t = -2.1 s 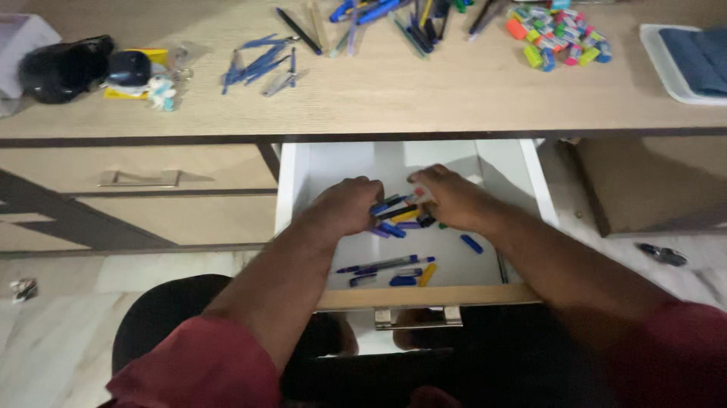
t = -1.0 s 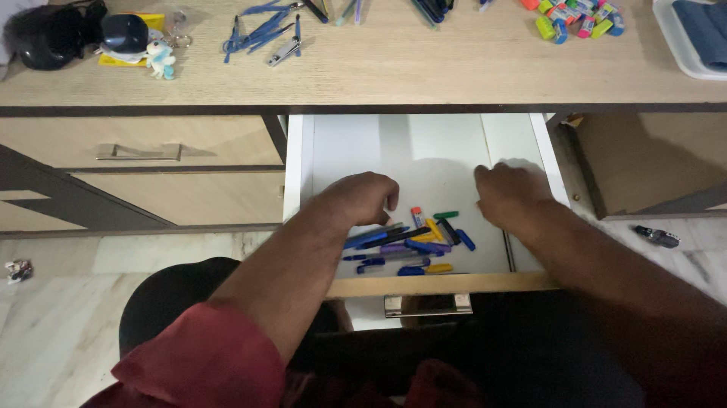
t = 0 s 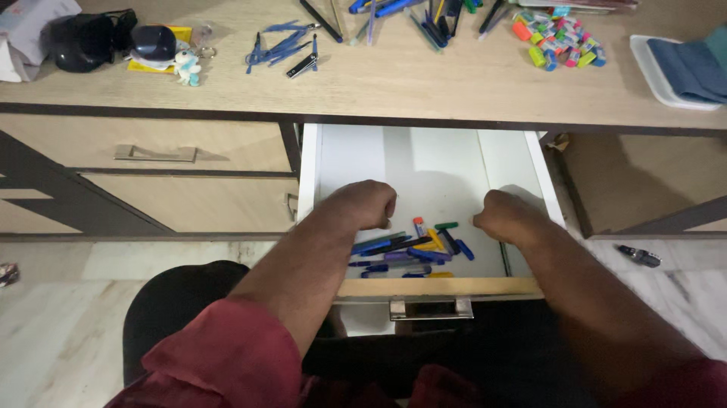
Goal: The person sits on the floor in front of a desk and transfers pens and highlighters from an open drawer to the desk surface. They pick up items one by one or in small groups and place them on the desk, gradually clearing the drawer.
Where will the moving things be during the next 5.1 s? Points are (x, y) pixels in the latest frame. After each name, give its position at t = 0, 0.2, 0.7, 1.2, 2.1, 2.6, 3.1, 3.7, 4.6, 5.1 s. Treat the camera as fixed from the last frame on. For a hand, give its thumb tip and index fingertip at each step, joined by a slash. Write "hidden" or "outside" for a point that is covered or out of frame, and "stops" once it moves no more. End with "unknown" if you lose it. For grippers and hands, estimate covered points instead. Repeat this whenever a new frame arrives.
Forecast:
small orange-capped case: (419, 227) (419, 227) (419, 227) (419, 227) (419, 227) (419, 227) hidden hidden (430, 220) (452, 198)
thin black pencil: (504, 256) (498, 237) (492, 236) (462, 250) stops
left hand: (386, 229)/(385, 217) (385, 230)/(384, 218) (383, 226)/(381, 216) (387, 222)/(383, 214) (387, 218)/(383, 213) (390, 187)/(395, 196) (413, 234)/(415, 217) (410, 242)/(406, 231) (418, 223)/(416, 215) (425, 185)/(424, 175)
right hand: (472, 221)/(490, 219) (467, 226)/(482, 214) (462, 216)/(486, 205) (453, 211)/(452, 199) (458, 183)/(450, 171) (463, 188)/(463, 179) (457, 191)/(453, 190) (444, 224)/(431, 220) (433, 222)/(429, 213) (450, 204)/(450, 193)

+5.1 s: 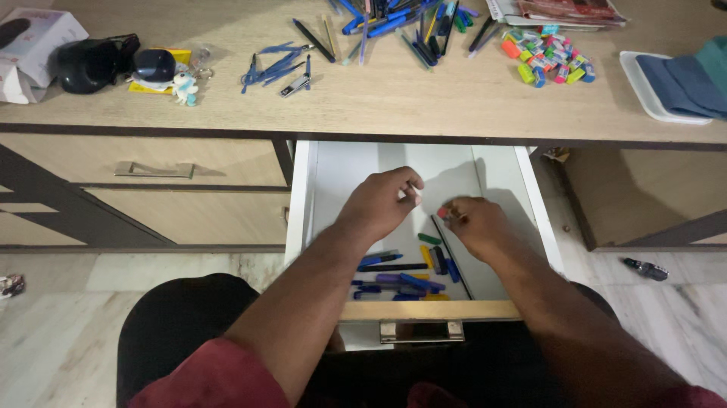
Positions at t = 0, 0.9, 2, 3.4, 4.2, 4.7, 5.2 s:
small orange-capped case: (446, 213) (439, 227) (456, 228) (427, 297) (440, 282) (428, 278) (446, 215)
bunch of assorted pens and caps: (407, 271) (407, 271) (407, 271) (403, 287) (406, 259) (404, 251) (409, 253)
white drawer with wooden front: (420, 228) (423, 233) (428, 240) (423, 238) stops
blue pen with dark grip: hidden hidden hidden hidden (415, 291) (411, 297) (421, 277)
left hand: (418, 201)/(418, 191) (387, 249)/(387, 228) (366, 262)/(374, 242) (384, 289)/(389, 280) (380, 285)/(376, 277) (392, 231)/(392, 226) (392, 251)/(404, 216)
right hand: (444, 219)/(445, 208) (434, 233)/(435, 229) (454, 232)/(453, 221) (430, 300)/(424, 307) (435, 282)/(439, 290) (429, 277)/(421, 285) (448, 224)/(444, 211)

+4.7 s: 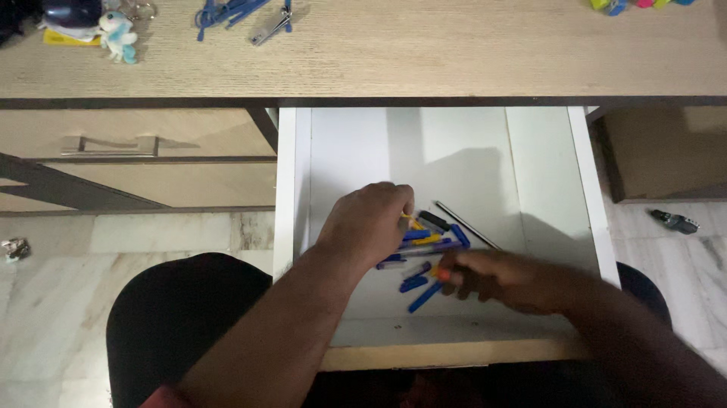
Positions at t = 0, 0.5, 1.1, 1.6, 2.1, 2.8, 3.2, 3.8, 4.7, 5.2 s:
small orange-capped case: (448, 275) (473, 201) (573, 142) hidden hidden hidden hidden hidden hidden hidden
blue pen with dark grip: (427, 297) (439, 273) (439, 273) (439, 273) (439, 273) (439, 273) (439, 273) (454, 295) (465, 303) (465, 303)
small translucent purple pen: hidden hidden hidden hidden hidden hidden hidden hidden (433, 199) (479, 35)
left hand: (404, 220)/(404, 214) (404, 245)/(419, 200) (400, 181)/(401, 98) (395, 201)/(394, 111) (406, 203)/(399, 125) (396, 204)/(399, 134) (407, 210)/(411, 194) (398, 238)/(402, 202) (409, 198)/(421, 164) (396, 186)/(384, 105)
right hand: (449, 276)/(439, 281) (476, 213)/(471, 194) (584, 160)/(580, 149) (623, 53)/(639, 17) (615, 40)/outside (502, 150)/(513, 113) (455, 210)/(455, 201) (439, 239)/(439, 215) (446, 209)/(449, 197) (481, 79)/(480, 43)

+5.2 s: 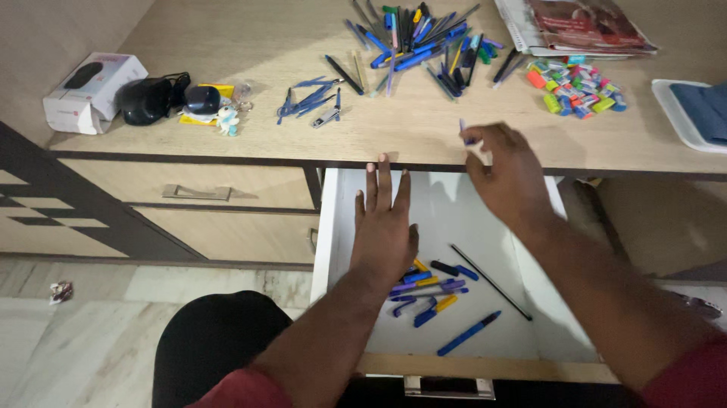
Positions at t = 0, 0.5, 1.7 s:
small translucent purple pen: (466, 133) (453, 87) hidden
right hand: (469, 158)/(467, 137) (449, 118)/(448, 95) (461, 230)/(455, 219)

